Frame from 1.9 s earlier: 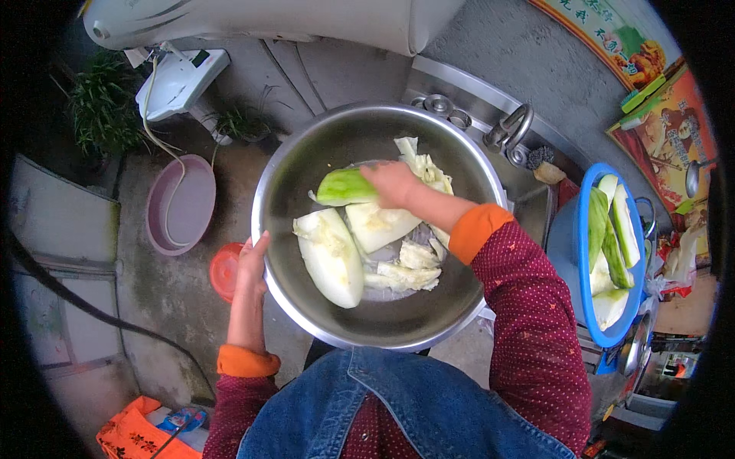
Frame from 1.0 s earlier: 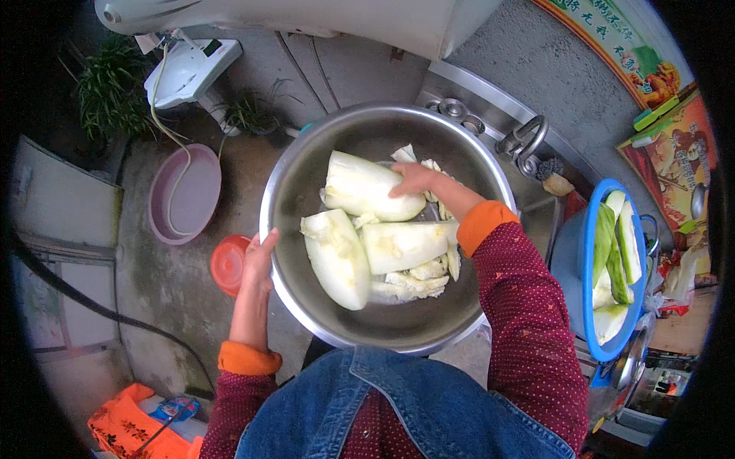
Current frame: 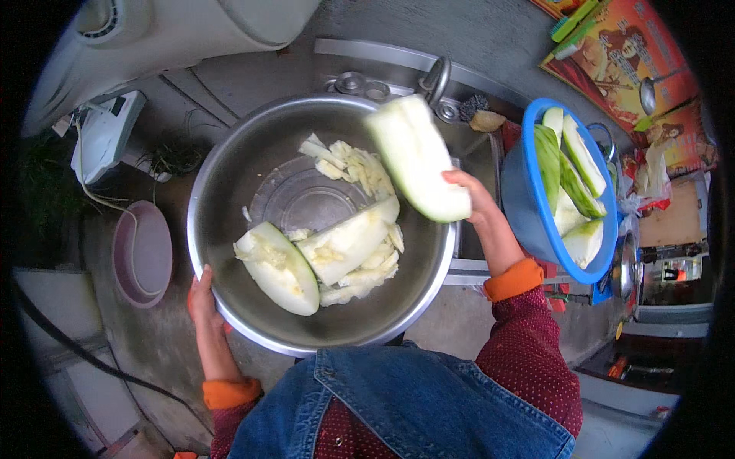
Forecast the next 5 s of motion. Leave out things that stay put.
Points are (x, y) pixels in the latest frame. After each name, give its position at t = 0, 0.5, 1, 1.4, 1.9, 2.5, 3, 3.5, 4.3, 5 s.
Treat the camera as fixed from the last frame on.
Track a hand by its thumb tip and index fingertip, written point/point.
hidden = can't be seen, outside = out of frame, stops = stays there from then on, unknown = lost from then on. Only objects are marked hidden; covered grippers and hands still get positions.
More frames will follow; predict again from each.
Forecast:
broad peeled winter melon piece: (418, 158) (452, 208) hidden hidden hidden hidden hidden hidden hidden hidden
long peeled winter melon wedge: (348, 242) (348, 242) (348, 242) (348, 242) (348, 242) (341, 247) (353, 236) (343, 247) (343, 241) (473, 175)
right hand: (444, 173)/(425, 171) (457, 197)/(453, 199) (445, 175)/(445, 162) (355, 396)/(318, 376) (314, 398)/(290, 382) (377, 243)/(361, 217) (328, 257)/(321, 245) (367, 232)/(351, 221) (357, 253)/(348, 241) (487, 191)/(476, 180)

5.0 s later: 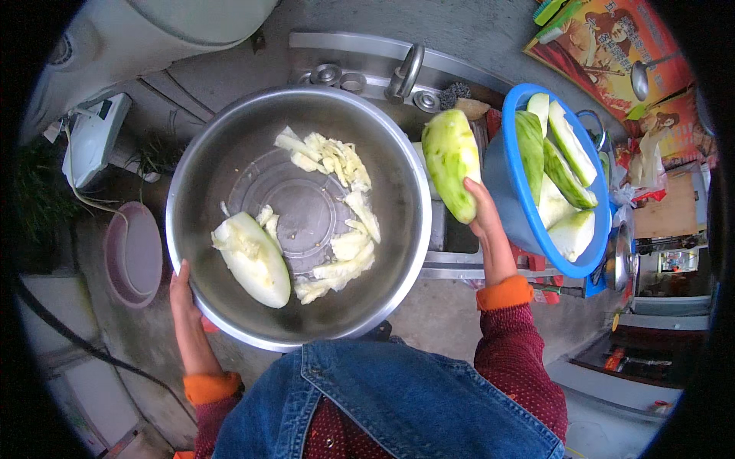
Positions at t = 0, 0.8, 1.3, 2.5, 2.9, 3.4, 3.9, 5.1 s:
large steel basin: (299, 218) (294, 217) (285, 219) (281, 218) (284, 217) (278, 217) (278, 217) (202, 238)
oval peeled winter melon piece: (253, 259) (253, 259) (261, 260) (255, 241) (250, 225) (387, 153) (430, 164) (393, 171)
left hand: (185, 261)/(191, 257) (189, 259)/(195, 256) (195, 256)/(200, 251) (197, 250)/(203, 245) (195, 251)/(201, 246) (181, 253)/(182, 249) (172, 254)/(175, 250) (193, 331)/(196, 329)
right hand: (465, 180)/(456, 169) (324, 211)/(314, 189) (257, 256)/(245, 248) (256, 258)/(256, 254) (248, 238)/(249, 234) (400, 176)/(383, 171) (427, 177)/(422, 178) (273, 189)/(278, 172)

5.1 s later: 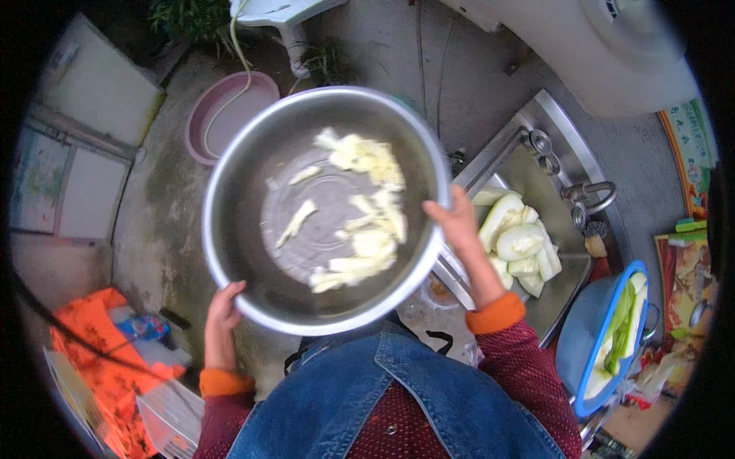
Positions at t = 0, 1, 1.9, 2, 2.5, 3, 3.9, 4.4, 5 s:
large steel basin: (327, 211) (303, 202) (345, 154) stops
left hand: (240, 283)/(243, 281) (267, 248)/(269, 248) (282, 204)/(276, 202) (302, 186)/(294, 183) (523, 192)/(519, 173) (564, 191)/(571, 190) (558, 195)/(558, 193) (553, 191)/(562, 186) (501, 240)/(486, 219)
right hand: (428, 206)/(437, 190) (345, 271)/(351, 268) (372, 321)/(375, 307) (406, 321)/(409, 307) (498, 322)/(504, 316) (496, 325)/(502, 321) (495, 326)/(500, 322) (495, 325)/(500, 321) (492, 316)/(502, 307)

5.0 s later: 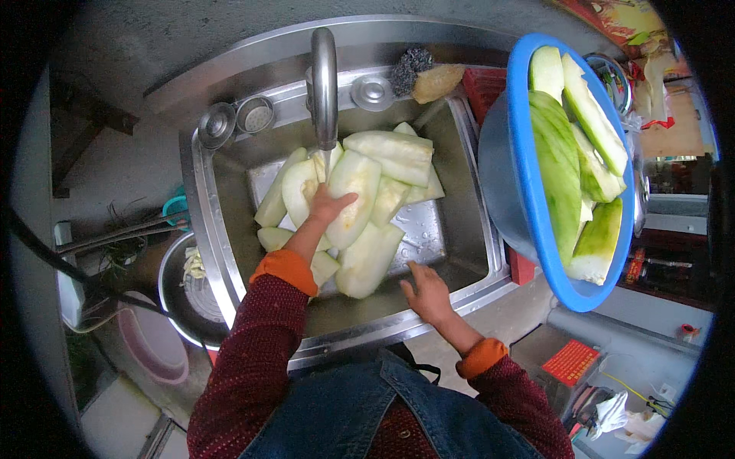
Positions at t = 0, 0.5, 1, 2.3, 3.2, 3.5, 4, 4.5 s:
oval peeled winter melon piece: (351, 197) (327, 183) (322, 190) (322, 190) (325, 173) (304, 174) (318, 203) (324, 184)
left hand: (356, 196)/(329, 186) (326, 191)/(313, 188) (310, 181)/(315, 184) (314, 167)/(297, 172) (323, 167)/(317, 166) (309, 176)/(312, 170) (315, 197)/(320, 189) (314, 184)/(321, 176)
right hand: (406, 285)/(410, 264) (325, 214)/(329, 186) (322, 197)/(345, 166) (329, 203)/(340, 194) (335, 208)/(348, 182) (321, 220)/(319, 193) (307, 184)/(304, 162) (333, 164)/(332, 164)

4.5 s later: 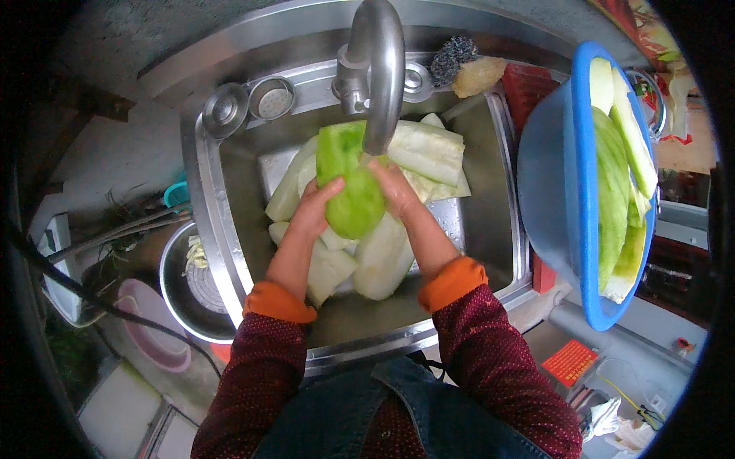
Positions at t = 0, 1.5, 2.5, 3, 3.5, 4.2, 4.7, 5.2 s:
oval peeled winter melon piece: (350, 180) (643, 196) (641, 189) stops
thick peeled winter melon slab: hidden (318, 190) (321, 193) (350, 191) (363, 202) (358, 205) (364, 200) (370, 206)
left hand: (340, 180)/(346, 170) (313, 171)/(294, 170) (328, 202)/(306, 198) (349, 200)/(337, 184) (368, 171)/(348, 148) (334, 163)/(349, 161) (326, 148)/(356, 152) (345, 147)/(358, 161)
right hand: (362, 158)/(358, 156) (670, 193)/(652, 179) (436, 278)/(440, 256) (353, 220)/(368, 195) (366, 223)/(373, 208) (373, 225)/(362, 208) (379, 214)/(363, 209) (378, 240)/(364, 213)

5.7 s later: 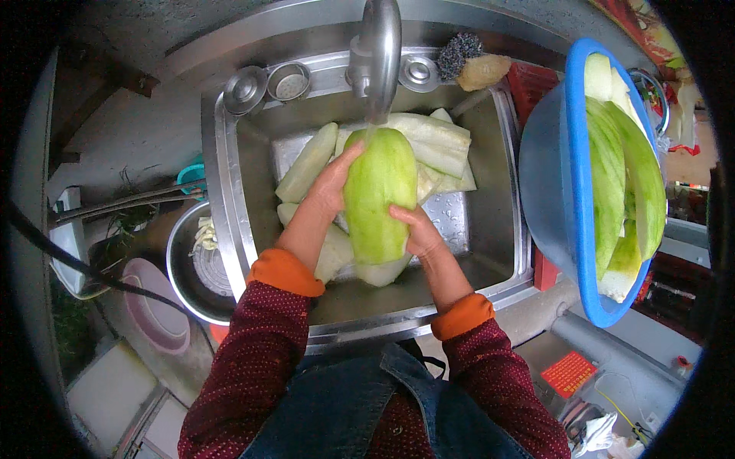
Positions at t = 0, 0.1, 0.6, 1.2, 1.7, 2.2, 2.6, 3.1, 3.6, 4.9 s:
thick peeled winter melon slab: (380, 195) (381, 191) (356, 162) (347, 148) (332, 157) (356, 160) (368, 185) (366, 179) (393, 179) (634, 239)
steel faucet handle: (359, 73) (359, 73) (359, 73) (359, 73) (359, 73) (359, 73) (359, 73) (359, 73) hidden (356, 100)
left hand: (363, 145)/(380, 150) (369, 156)/(377, 158) (344, 133)/(354, 137) (331, 138)/(354, 144) (338, 162)/(343, 163) (357, 185)/(365, 173) (363, 213)/(374, 189) (363, 205)/(362, 172) (373, 214)/(372, 181) (363, 101)/(368, 105)
right hand: (391, 206)/(378, 193) (390, 194)/(379, 186) (363, 173)/(374, 162) (357, 171)/(366, 138) (351, 201)/(339, 179) (374, 210)/(380, 183) (382, 195)/(387, 173) (371, 184)/(382, 157) (403, 197)/(428, 164) (649, 232)/(645, 231)

